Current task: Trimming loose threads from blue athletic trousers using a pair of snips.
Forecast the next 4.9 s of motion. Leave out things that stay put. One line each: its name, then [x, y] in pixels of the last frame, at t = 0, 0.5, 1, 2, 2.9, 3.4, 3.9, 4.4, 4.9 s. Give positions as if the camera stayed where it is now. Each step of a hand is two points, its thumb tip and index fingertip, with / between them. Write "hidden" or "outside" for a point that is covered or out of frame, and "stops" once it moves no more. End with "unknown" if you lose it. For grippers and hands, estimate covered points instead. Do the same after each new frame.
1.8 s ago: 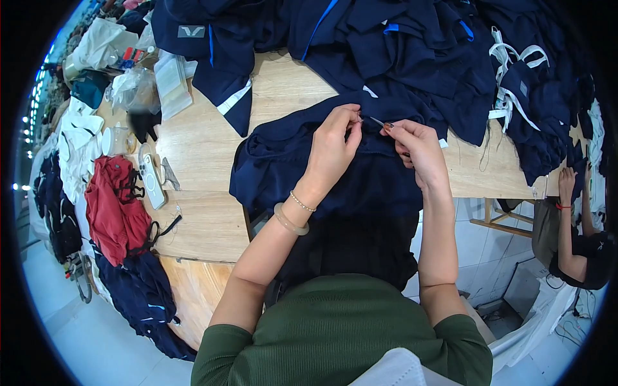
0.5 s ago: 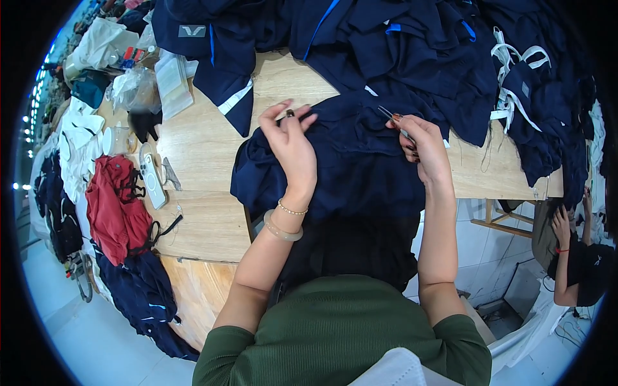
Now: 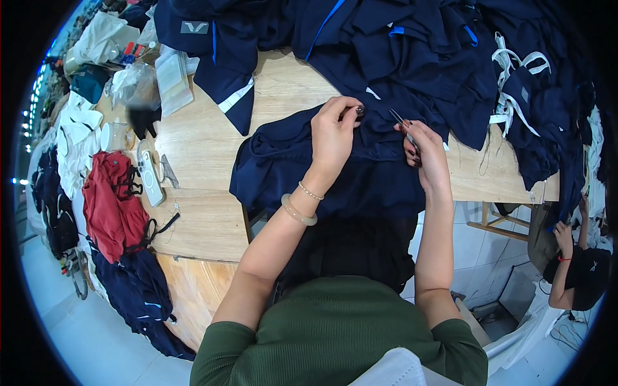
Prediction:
red-handled thread snips: [404, 125] [406, 127] [403, 123] [390, 120] [399, 100] [404, 99] [388, 119] [390, 116] [420, 114]
left hand: [357, 109]/[360, 106] [346, 107]/[349, 104] [364, 107]/[364, 102] [353, 112]/[357, 110] [359, 100]/[357, 101] [359, 100]/[362, 86] [356, 101]/[363, 91] [354, 101]/[363, 91] [347, 101]/[357, 87]
right hand: [407, 123]/[396, 130] [411, 125]/[398, 127] [405, 120]/[394, 123] [394, 114]/[380, 126] [386, 104]/[379, 105] [397, 109]/[389, 110] [384, 129]/[387, 109] [382, 127]/[380, 106] [412, 124]/[412, 102]

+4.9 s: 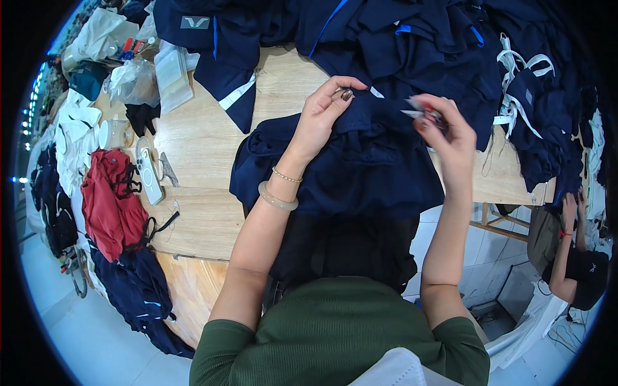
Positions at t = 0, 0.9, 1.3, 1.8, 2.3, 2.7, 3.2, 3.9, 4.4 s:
red-handled thread snips: [426, 115] [396, 114] [396, 113] [450, 119] [391, 122] [392, 127] [392, 131] [423, 122] [411, 115]
left hand: [352, 99]/[362, 85] [358, 98]/[369, 87] [356, 102]/[370, 85] [354, 103]/[359, 82] [362, 109]/[364, 84] [362, 108]/[365, 85] [358, 105]/[362, 83] [348, 100]/[355, 80] [339, 98]/[346, 76]
right hand: [418, 125]/[418, 102] [388, 124]/[387, 104] [377, 125]/[386, 97] [421, 110]/[419, 112] [380, 128]/[392, 117] [384, 133]/[389, 118] [374, 128]/[368, 121] [411, 127]/[416, 116] [382, 106]/[380, 104]

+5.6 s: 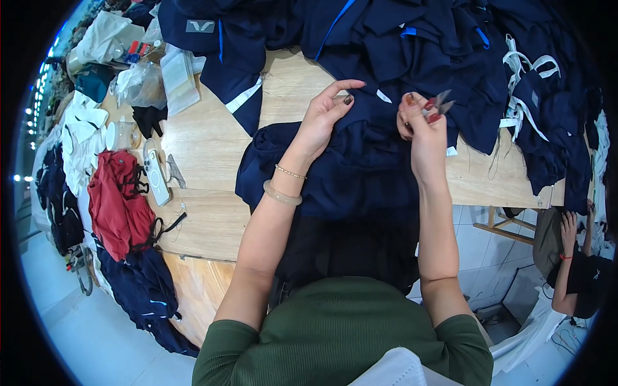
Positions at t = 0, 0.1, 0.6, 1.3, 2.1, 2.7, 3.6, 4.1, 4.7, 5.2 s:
red-handled thread snips: [433, 108] [454, 110] [507, 118] [501, 124] [448, 156] [390, 162] [391, 155] [391, 154] [388, 155] [390, 149]
left hand: [354, 104]/[361, 82] [351, 103]/[360, 82] [350, 103]/[359, 84] [319, 119]/[322, 108] [346, 154]/[348, 141] [345, 142]/[343, 142] [353, 142]/[349, 141] [352, 142]/[348, 141] unknown
right hand: [406, 97]/[401, 111] [427, 93]/[421, 114] [494, 97]/[481, 95] [482, 116]/[473, 114] [427, 140]/[415, 135] [380, 166]/[381, 153] [386, 158]/[395, 152] [386, 158]/[397, 154] [384, 158]/[394, 154] [386, 156]/[394, 145]

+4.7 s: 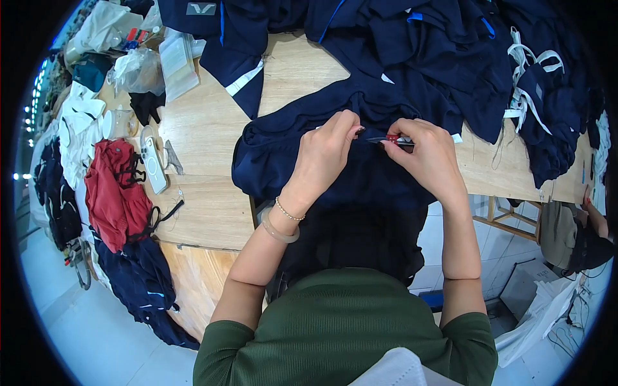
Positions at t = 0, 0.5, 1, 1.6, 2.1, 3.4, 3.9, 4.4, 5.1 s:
red-handled thread snips: [392, 140] [394, 133] [390, 142] [394, 143] [395, 143] [383, 148] [382, 148] [412, 142] [415, 122]
right hand: [388, 143]/[398, 138] [391, 141]/[398, 130] [378, 157]/[388, 138] [380, 153]/[388, 142] [381, 153]/[389, 141] [379, 154]/[393, 151] [374, 153]/[389, 150] [408, 146]/[411, 144] [396, 122]/[397, 121]

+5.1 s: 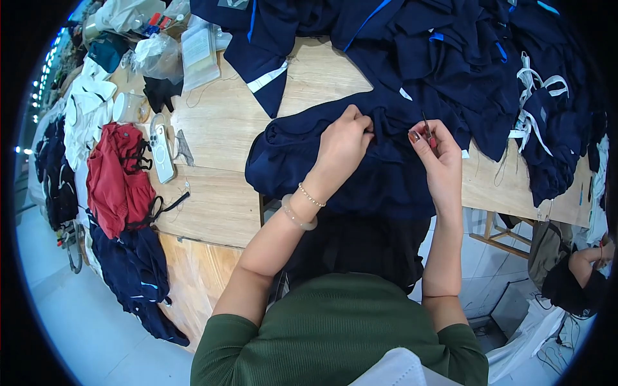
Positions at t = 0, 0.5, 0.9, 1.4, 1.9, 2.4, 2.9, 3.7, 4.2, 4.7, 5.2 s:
red-handled thread snips: [430, 136] [393, 124] [416, 107] [397, 126] [396, 130] [405, 106] [370, 131] [393, 112] [382, 129] [375, 132] [378, 125]
left hand: [366, 132]/[365, 124] [277, 112]/[275, 92] [288, 130]/[293, 114] [290, 108]/[288, 107] [351, 122]/[352, 108] [340, 124]/[345, 100] [336, 120]/[336, 110] [349, 124]/[347, 109] [349, 111]/[344, 111] [350, 108]/[344, 109] [298, 83]/[299, 83]
right hand: [412, 134]/[412, 133] [384, 121]/[383, 97] [398, 107]/[398, 101] [400, 121]/[390, 109] [397, 126]/[389, 112] [396, 117]/[389, 119] [366, 133]/[362, 150] [387, 113]/[376, 127] [377, 135]/[387, 133] [369, 135]/[379, 133] [370, 130]/[380, 128]

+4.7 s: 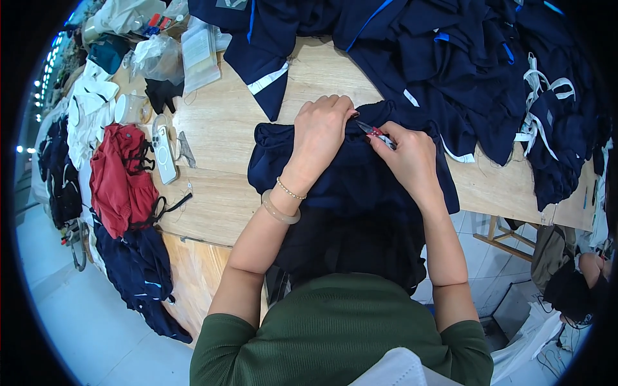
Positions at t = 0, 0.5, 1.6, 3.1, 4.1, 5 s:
red-handled thread snips: [378, 134] [380, 127] [370, 114] [330, 96] [315, 95] [313, 98]
left hand: [353, 110]/[346, 110] [298, 84]/[299, 84] [299, 109]/[296, 107] [290, 92]/[292, 92] [291, 93]/[291, 93] [289, 98]/[291, 95]
right hand: [372, 138]/[382, 135] [373, 133]/[383, 130] [368, 119]/[370, 126] [333, 102]/[336, 91] [322, 98]/[319, 88] [321, 102]/[323, 95]

